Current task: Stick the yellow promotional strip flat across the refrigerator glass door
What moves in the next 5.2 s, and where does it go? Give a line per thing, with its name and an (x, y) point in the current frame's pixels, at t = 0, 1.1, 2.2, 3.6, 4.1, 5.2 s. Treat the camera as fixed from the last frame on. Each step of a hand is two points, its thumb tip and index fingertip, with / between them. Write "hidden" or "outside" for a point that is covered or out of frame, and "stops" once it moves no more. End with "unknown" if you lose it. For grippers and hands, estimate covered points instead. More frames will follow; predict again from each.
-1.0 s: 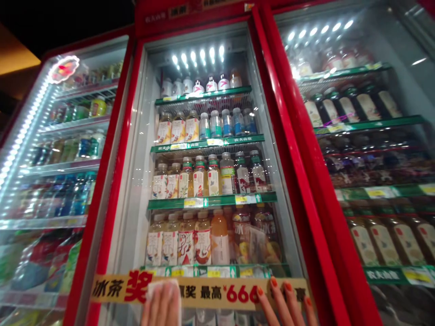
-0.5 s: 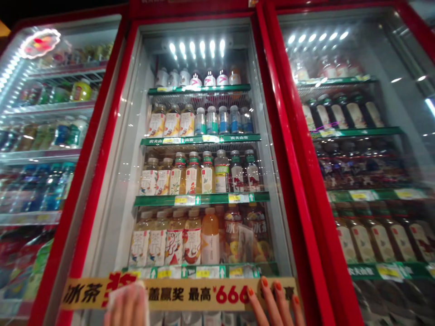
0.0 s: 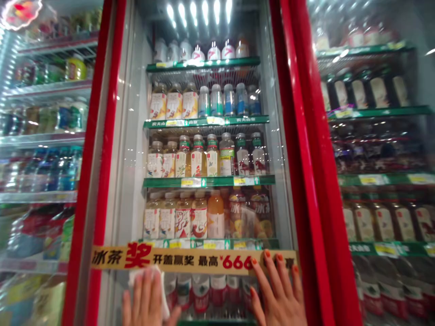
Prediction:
white folded tissue: hidden (118, 317) (255, 234) (286, 218) (276, 225) (226, 160)
right hand: (252, 283)/(254, 263) (249, 289)/(256, 264) (223, 255)/(243, 228) (251, 252)/(267, 220) (246, 255)/(259, 223) (204, 194)/(208, 164)

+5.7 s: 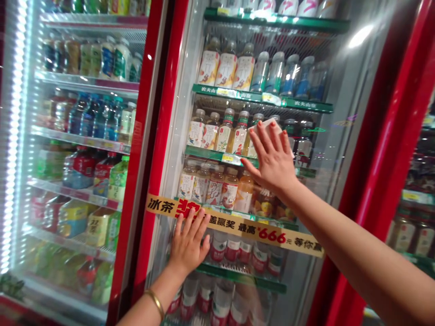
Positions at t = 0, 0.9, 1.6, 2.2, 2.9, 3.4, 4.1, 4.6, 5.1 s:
white folded tissue: (271, 136) (243, 116) (271, 243) (251, 302) (295, 316) (280, 283) (288, 226) (255, 217) (262, 210)
left hand: (209, 235)/(209, 217) (206, 235)/(209, 216) (209, 235)/(210, 217) (208, 234)/(211, 217) (206, 234)/(210, 218) (205, 235)/(210, 219) (185, 257)/(189, 242) (185, 260)/(186, 245) (185, 261)/(186, 245)
right hand: (238, 171)/(242, 141) (213, 145)/(220, 116) (270, 261)/(262, 235) outside/(232, 291) (256, 314)/(276, 302) (244, 294)/(267, 274) (255, 243)/(271, 222) (222, 241)/(235, 216) (233, 231)/(245, 206)

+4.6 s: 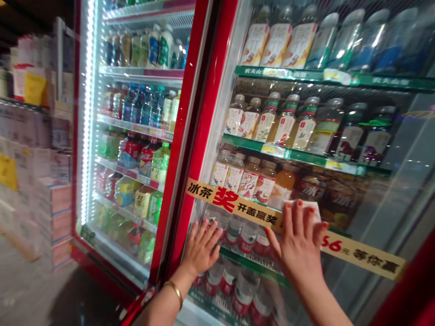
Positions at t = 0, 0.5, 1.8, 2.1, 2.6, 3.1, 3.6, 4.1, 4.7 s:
white folded tissue: (302, 216) (314, 209) (275, 250) (379, 262) (384, 269) (386, 265) (389, 269) (357, 260) (276, 245)
right hand: (259, 234)/(278, 211) (273, 226)/(290, 203) (256, 258)/(273, 236) (315, 253)/(359, 250) (329, 253)/(385, 260) (319, 251)/(372, 252) (317, 252)/(371, 255) (307, 259)/(353, 252) (251, 261)/(272, 235)

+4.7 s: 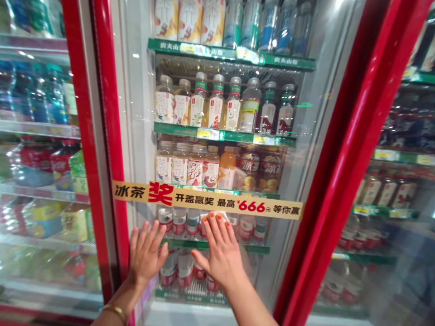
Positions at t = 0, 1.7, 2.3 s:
white folded tissue: (217, 224) (142, 196) (222, 225)
right hand: (198, 246)/(211, 216) (109, 233)/(124, 192) (194, 240)/(213, 215)

